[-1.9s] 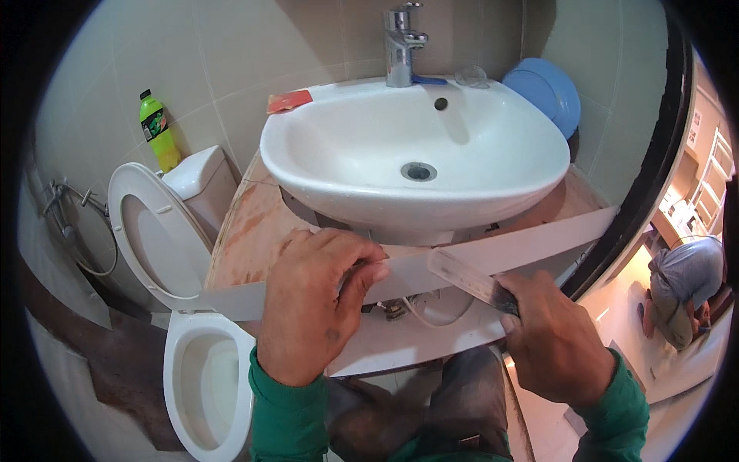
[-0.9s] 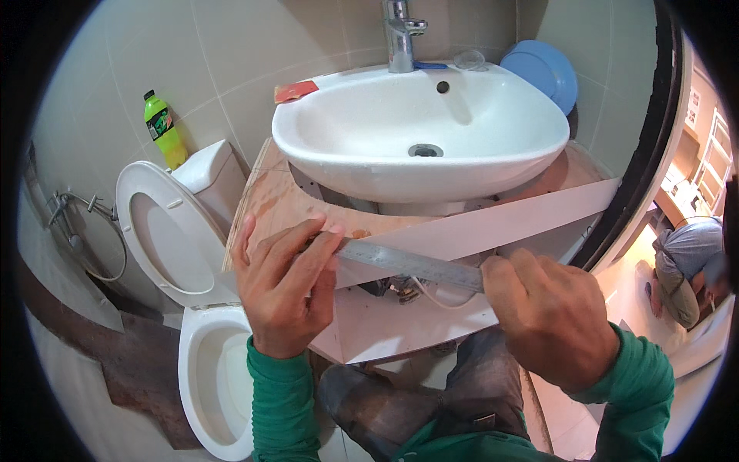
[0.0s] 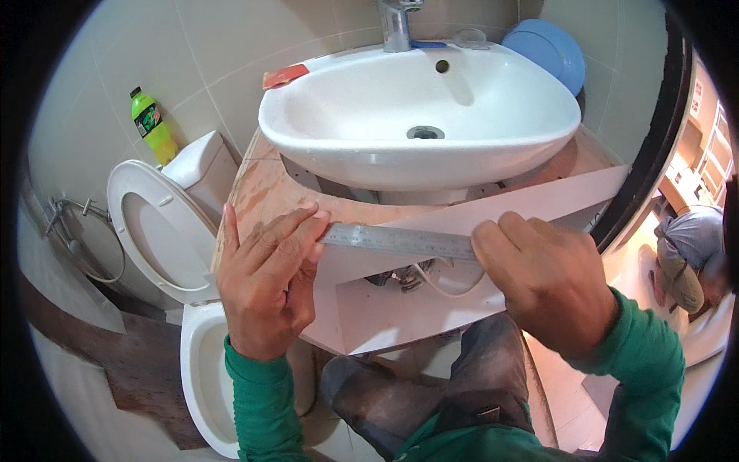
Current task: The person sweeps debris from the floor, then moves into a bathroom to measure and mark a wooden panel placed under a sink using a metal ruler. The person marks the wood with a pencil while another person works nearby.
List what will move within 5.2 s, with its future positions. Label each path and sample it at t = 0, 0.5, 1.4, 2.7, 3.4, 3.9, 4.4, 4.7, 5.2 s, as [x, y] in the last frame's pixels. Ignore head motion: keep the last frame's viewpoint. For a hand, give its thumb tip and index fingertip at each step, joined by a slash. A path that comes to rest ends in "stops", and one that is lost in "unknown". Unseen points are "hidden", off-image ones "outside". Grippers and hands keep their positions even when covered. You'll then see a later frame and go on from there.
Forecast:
metal ruler: [400, 241] [411, 252] [442, 245] [481, 233] [471, 248] [479, 224] [476, 216] [488, 213] [489, 215]
left hand: [310, 246]/[322, 218] [317, 249]/[330, 221] [339, 245]/[346, 225] [380, 250]/[374, 222] [357, 252]/[359, 237] [381, 236]/[387, 217] [384, 231]/[391, 217] [393, 226]/[400, 211] [396, 228]/[405, 214]
right hand: [496, 261]/[504, 256] [498, 277]/[512, 273] [537, 275]/[541, 258] [554, 263]/[564, 235] [558, 273]/[560, 250] [565, 242]/[565, 226] [557, 224]/[555, 213] stops

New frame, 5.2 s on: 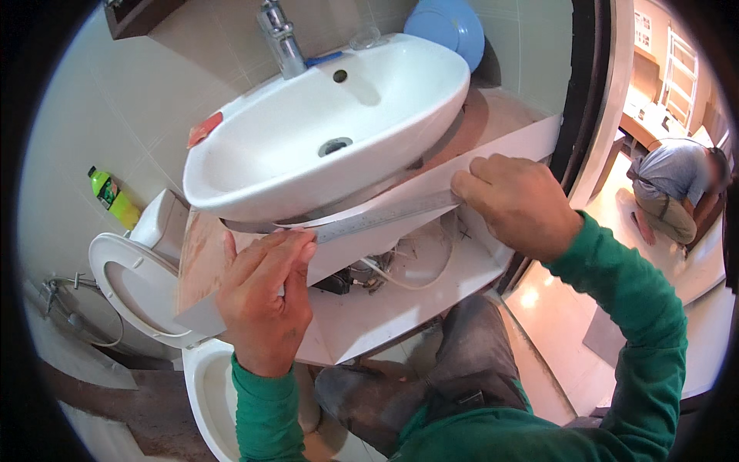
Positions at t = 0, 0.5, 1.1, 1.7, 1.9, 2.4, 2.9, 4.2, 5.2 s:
metal ruler: [387, 215] [387, 217] [387, 221] [394, 206] [397, 207] [392, 200] [396, 193] [426, 178] [458, 161]
left hand: [301, 250]/[304, 236] [301, 247]/[304, 233] [299, 248]/[302, 230] [303, 238]/[304, 222] [309, 237]/[307, 224] [312, 231]/[304, 222] [320, 230]/[317, 219] [365, 230]/[355, 201] [405, 226]/[385, 180]
right hand: [478, 196]/[473, 188] [480, 203]/[476, 191] [482, 212]/[483, 200] [493, 199]/[487, 185] [494, 198]/[488, 185] [487, 183]/[476, 169] [485, 178]/[478, 165] [503, 165]/[500, 152] [526, 150]/[519, 139]

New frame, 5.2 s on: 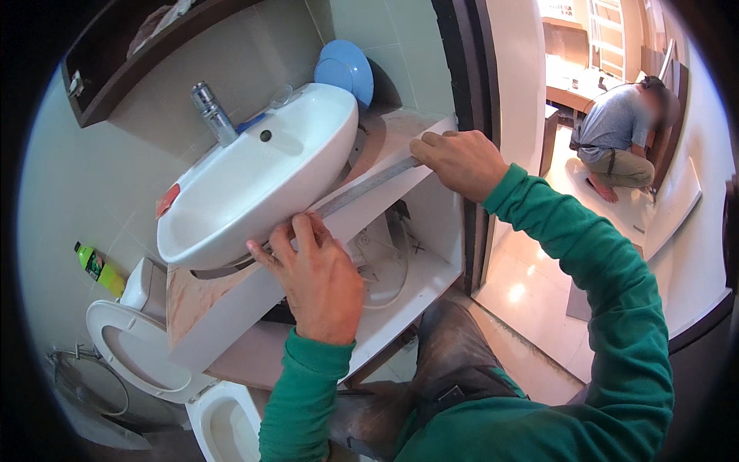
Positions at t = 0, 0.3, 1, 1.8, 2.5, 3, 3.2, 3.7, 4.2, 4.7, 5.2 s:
metal ruler: [366, 186] [366, 183] [383, 175] [382, 176] [394, 160] [403, 159] [404, 157] [411, 153] [420, 149] [426, 151] [425, 144]
left hand: [332, 251]/[308, 217] [335, 244]/[310, 211] [351, 232]/[335, 216] [361, 232]/[337, 212] [363, 224]/[345, 199] [373, 216]/[358, 195] [378, 210]/[367, 202] [386, 203]/[372, 201] [388, 202]/[373, 195] [384, 202]/[369, 181] [392, 187]/[378, 183]
right hand: [429, 158]/[421, 150] [431, 155]/[422, 147] [440, 150]/[434, 140] [442, 154]/[437, 146] [446, 147]/[441, 138] [460, 140]/[453, 131] [459, 141]/[452, 134] [465, 139]/[459, 129] [478, 140]/[477, 129] [487, 138]/[491, 132] [480, 130]/[484, 125]

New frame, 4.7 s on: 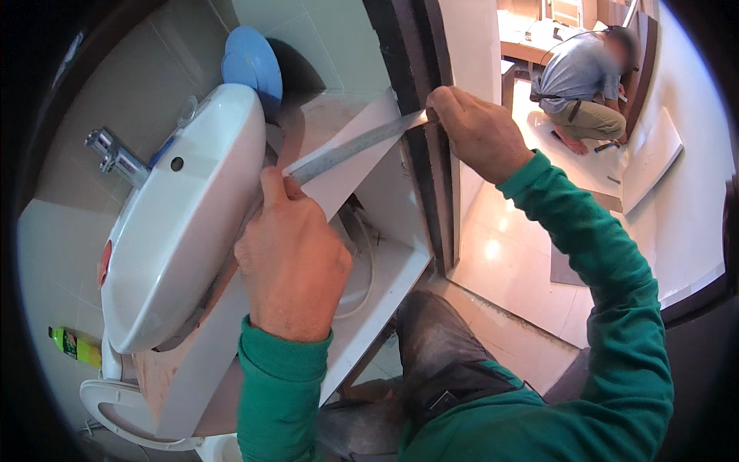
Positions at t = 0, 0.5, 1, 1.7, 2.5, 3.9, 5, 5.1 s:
metal ruler: [358, 144] [355, 134] [363, 133] [371, 123] [562, 51] [460, 133] [379, 129] [380, 125]
left hand: [313, 226]/[290, 202] [320, 204]/[301, 202] [336, 200]/[314, 203] [348, 188]/[327, 181] [279, 212]/[277, 199] [284, 169]/[284, 166] [284, 165]/[287, 156] [292, 164]/[293, 153]
right hand: [439, 111]/[443, 102] [429, 100]/[433, 94] [432, 99]/[438, 96] [434, 97]/[439, 92] [538, 108]/[531, 99] [535, 165]/[529, 145] [451, 123]/[470, 110] [446, 120]/[457, 102]

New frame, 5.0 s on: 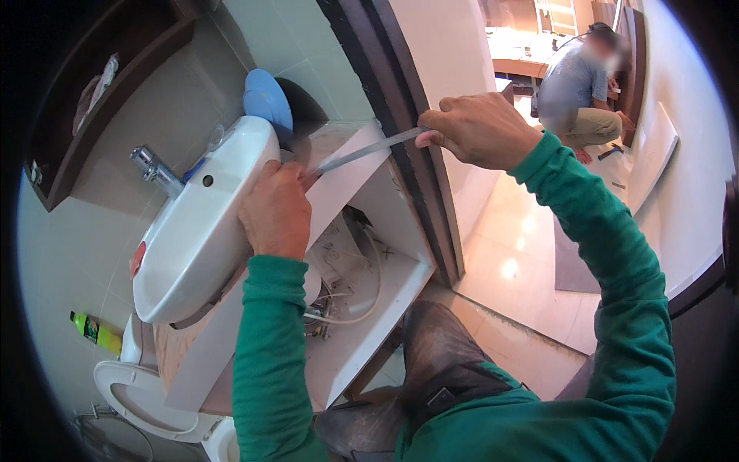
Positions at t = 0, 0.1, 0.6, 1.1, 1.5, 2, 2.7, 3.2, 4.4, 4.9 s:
metal ruler: [365, 151] [366, 148] [372, 147] [367, 149] [369, 145] [366, 141] [366, 140] [375, 146] [389, 130] [382, 132]
left hand: [294, 181]/[297, 175] [300, 180]/[300, 172] [332, 185]/[317, 175] [327, 173]/[316, 180] [330, 172]/[319, 179] [340, 175]/[323, 179] [334, 186]/[319, 183] [332, 192]/[318, 176] [355, 167]/[331, 163] [348, 167]/[328, 162]
right hand: [420, 142]/[441, 130] [417, 140]/[430, 124] [422, 133]/[414, 111] [435, 132]/[417, 122] [437, 127]/[416, 117] [429, 119]/[415, 108] [427, 118]/[426, 113] [444, 133]/[446, 127] [452, 116]/[446, 111] [440, 124]/[433, 110]

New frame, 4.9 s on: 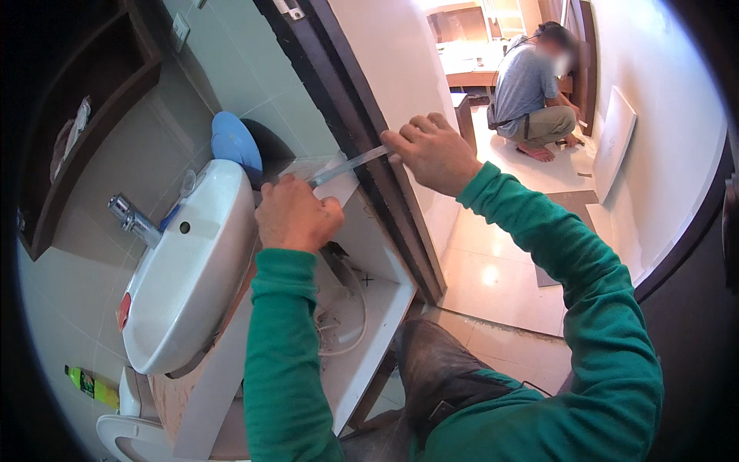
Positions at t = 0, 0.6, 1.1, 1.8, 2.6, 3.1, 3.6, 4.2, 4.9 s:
metal ruler: [349, 165] [346, 166] [350, 160] [360, 161] [353, 160] [355, 158] [350, 162] [499, 133] [552, 136]
left hand: [320, 203]/[300, 200] [321, 210]/[308, 195] [328, 196]/[311, 197] [327, 199]/[317, 177] [317, 181]/[304, 192] [323, 175]/[302, 184] [306, 197]/[306, 190] [304, 174]/[304, 171] [334, 131]/[317, 124]
right hand: [402, 150]/[394, 137] [408, 144]/[385, 140] [403, 140]/[384, 136] [429, 147]/[404, 141] [410, 144]/[392, 135] [408, 148]/[405, 138] [413, 153]/[398, 142] [541, 167]/[533, 153] [565, 184]/[558, 171]

